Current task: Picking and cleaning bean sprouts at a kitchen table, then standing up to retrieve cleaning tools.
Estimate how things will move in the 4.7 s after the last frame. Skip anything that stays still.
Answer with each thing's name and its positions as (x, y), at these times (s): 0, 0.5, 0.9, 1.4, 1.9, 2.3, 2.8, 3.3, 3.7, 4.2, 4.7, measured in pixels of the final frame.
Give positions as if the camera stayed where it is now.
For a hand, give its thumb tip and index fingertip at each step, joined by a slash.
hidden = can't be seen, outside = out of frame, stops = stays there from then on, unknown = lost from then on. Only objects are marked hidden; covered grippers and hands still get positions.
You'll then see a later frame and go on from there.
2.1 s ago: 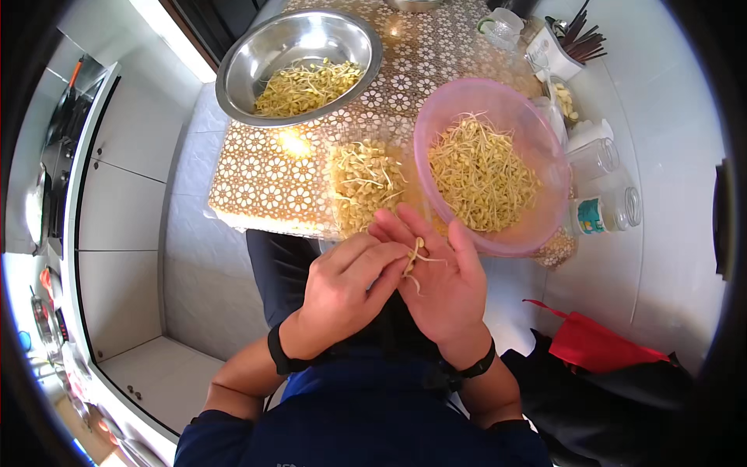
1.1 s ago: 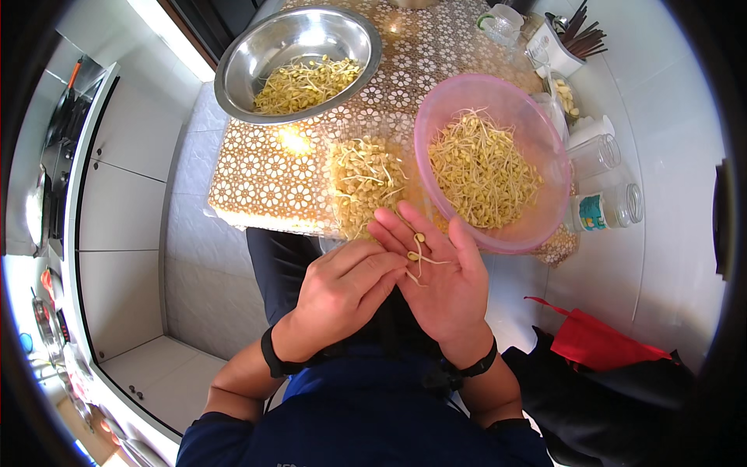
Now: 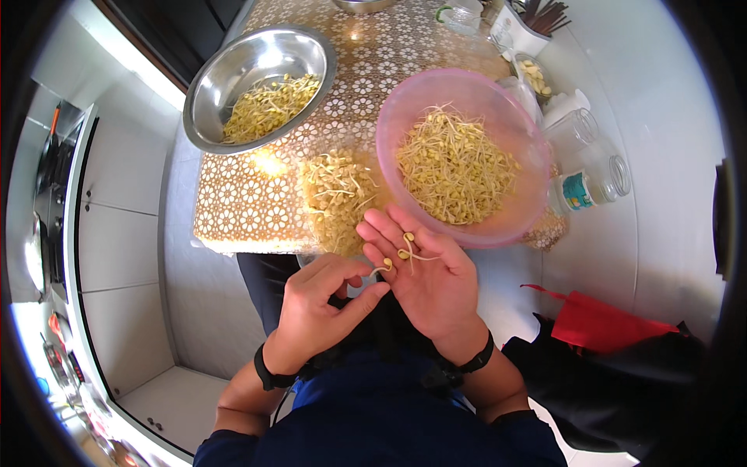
small bunch of bean sprouts: (407, 250) (463, 241) (458, 242) (428, 247) (398, 263) (394, 264) (368, 261) (370, 260) (370, 258) (368, 256) (384, 248)
left hand: (381, 286)/(370, 274) (413, 194)/(409, 184) (432, 272)/(437, 261) (339, 231)/(337, 225) (385, 273)/(381, 262) (377, 272)/(374, 264) (359, 265)/(351, 254) (360, 271)/(360, 257) (357, 269)/(355, 264) (353, 266)/(350, 264) (335, 245)/(332, 242)
right hand: (429, 231)/(393, 207) (496, 222)/(460, 194) (481, 225)/(449, 193) (457, 224)/(416, 198) (412, 241)/(387, 214) (417, 242)/(390, 224) (390, 264)/(373, 266) (381, 269)/(372, 278) (378, 268)/(371, 278) (383, 262)/(371, 274) (401, 252)/(389, 265)

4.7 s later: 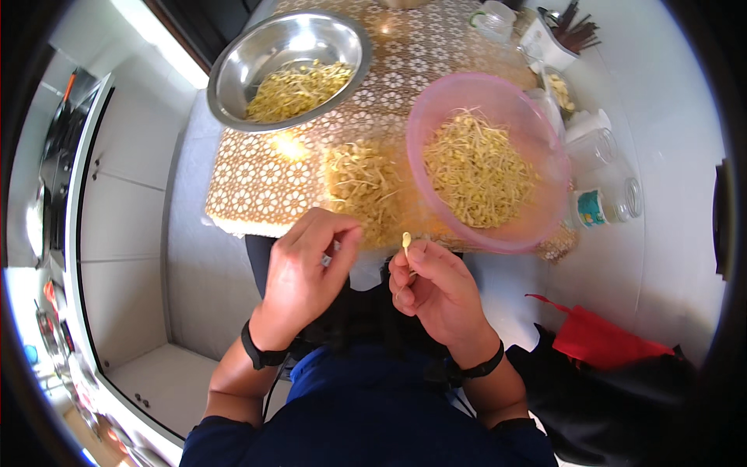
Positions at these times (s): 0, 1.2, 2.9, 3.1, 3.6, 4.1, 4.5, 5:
small bunch of bean sprouts: hidden hidden (269, 81) (310, 108) (390, 238) (393, 248) (396, 251) (378, 262)
left hand: (355, 236)/(353, 232) (317, 210)/(313, 203) (267, 88)/(267, 84) (302, 119)/(306, 101) (381, 246)/(387, 225) (367, 257)/(365, 235) (375, 266)/(374, 252) (364, 239)/(359, 230)
right hand: (422, 248)/(409, 260) (506, 213)/(497, 204) (435, 267)/(424, 268) (431, 247)/(403, 251) (415, 204)/(372, 195) (427, 217)/(384, 206) (424, 218)/(379, 211) (387, 234)/(367, 236)

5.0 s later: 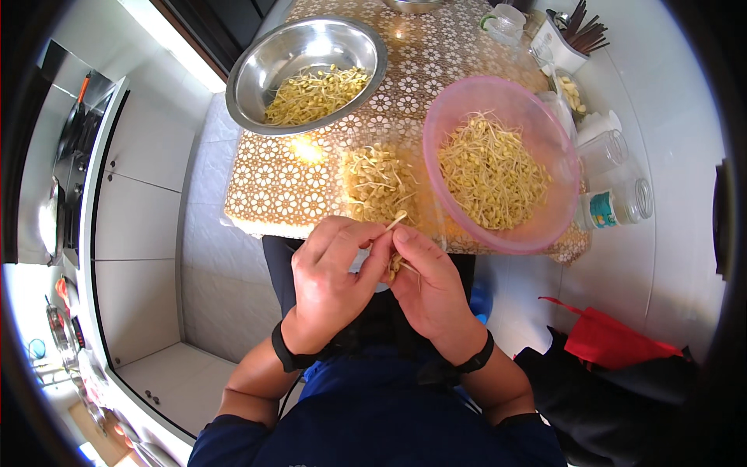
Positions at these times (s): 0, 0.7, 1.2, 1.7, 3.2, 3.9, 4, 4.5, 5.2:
small bunch of bean sprouts: (397, 262) (391, 255) (396, 260) (418, 256) (416, 259) (412, 271) (412, 274) (413, 274) (472, 235)
left hand: (383, 240)/(379, 231) (378, 243)/(388, 224) (371, 237)/(373, 228) (361, 225)/(358, 218) (398, 260)/(392, 252) (391, 256)/(390, 240) (388, 255)/(387, 240) (382, 249)/(381, 242) (378, 242)/(376, 235)
right hand: (406, 235)/(387, 237) (402, 244)/(384, 241) (399, 247)/(382, 245) (424, 237)/(402, 237) (425, 242)/(413, 233) (413, 247)/(402, 245) (408, 250)/(398, 248) (408, 247)/(397, 248) (513, 199)/(467, 183)

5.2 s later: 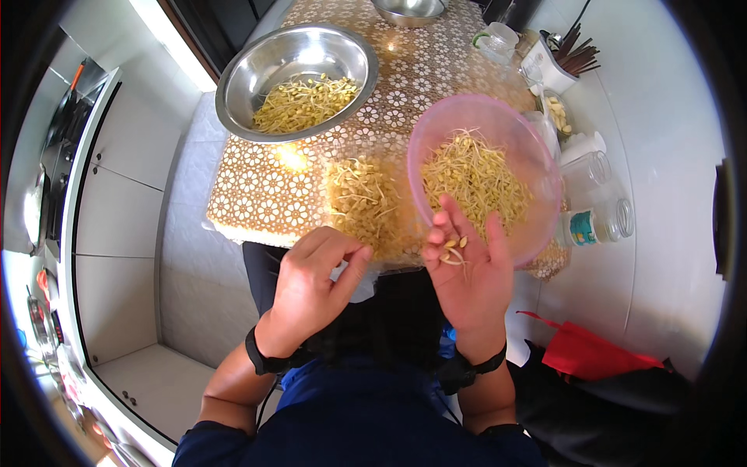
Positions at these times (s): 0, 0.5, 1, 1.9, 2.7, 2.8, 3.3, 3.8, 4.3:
small bunch of bean sprouts: (453, 250) (415, 264) (406, 262) (405, 263) (405, 261) (406, 262) (400, 263) (404, 263) (394, 272)
left hand: (360, 254)/(358, 247) (402, 290)/(401, 269) (387, 277)/(387, 263) (362, 250)/(362, 237) (392, 274)/(395, 255) (390, 274)/(393, 258) (378, 263)/(376, 257) (347, 227)/(348, 215) (384, 257)/(397, 239)
right hand: (495, 217)/(450, 200) (452, 229)/(403, 212) (429, 241)/(392, 225) (420, 245)/(394, 238) (427, 239)/(384, 227) (426, 239)/(384, 227) (416, 244)/(380, 229) (425, 241)/(387, 226) (411, 255)/(383, 236)

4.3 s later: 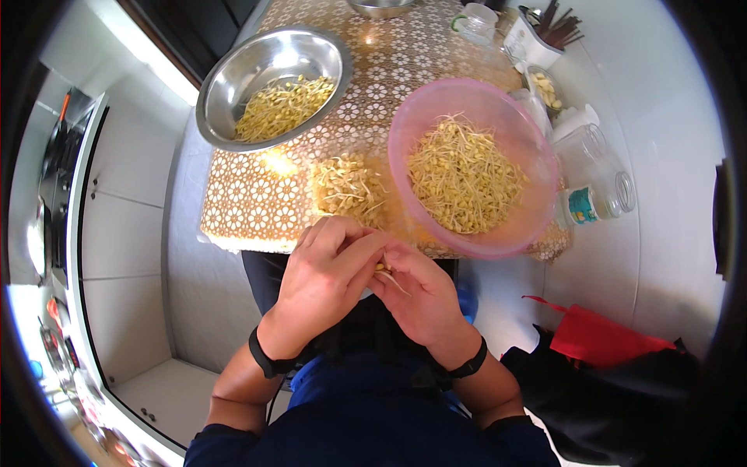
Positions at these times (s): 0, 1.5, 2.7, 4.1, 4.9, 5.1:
small bunch of bean sprouts: (384, 270) (378, 259) (376, 247) hidden hidden hidden
left hand: (372, 256)/(383, 237) (361, 264)/(365, 247) (363, 262)/(362, 257) (334, 258)/(333, 253) (269, 139)/(266, 112) (269, 141)/(269, 116)
right hand: (400, 251)/(370, 235) (409, 256)/(383, 260) (396, 263)/(377, 265) (388, 214)/(375, 168) (370, 249)/(370, 206) (378, 258)/(378, 219)

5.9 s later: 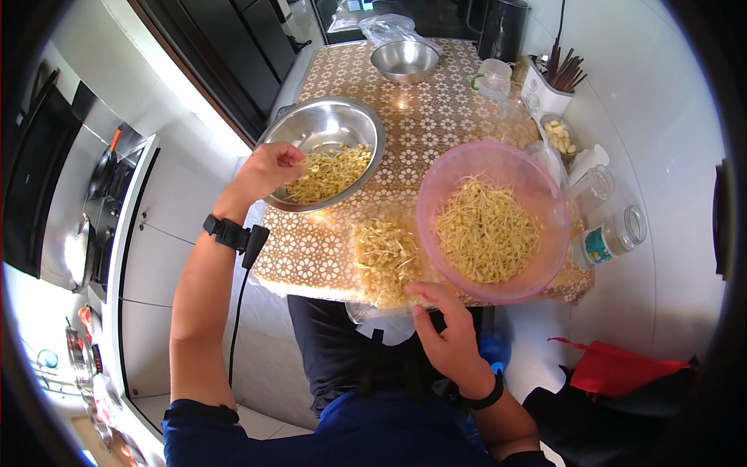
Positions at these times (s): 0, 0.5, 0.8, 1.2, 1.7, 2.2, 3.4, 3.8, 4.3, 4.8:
small bunch of bean sprouts: (299, 169) (378, 235) (412, 296) (406, 301) (402, 316) (405, 322) (423, 317) (461, 292) (429, 306) (428, 308)
left hand: (301, 174)/(298, 165) (361, 241)/(367, 224) (400, 309)/(411, 290) (392, 307)/(395, 293) (382, 286)/(384, 276) (383, 288)/(389, 279) (374, 286)/(372, 279) (382, 290)/(378, 286) (404, 310)/(408, 293) (398, 309)/(401, 296)
right hand: (419, 311)/(416, 290) (436, 266)/(395, 267) (433, 268)/(395, 267) (426, 274)/(395, 272) (416, 283)/(382, 293) (410, 287)/(386, 305) (424, 288)/(408, 296) (488, 257)/(451, 246) (457, 269)/(414, 260) (444, 275)/(414, 271)

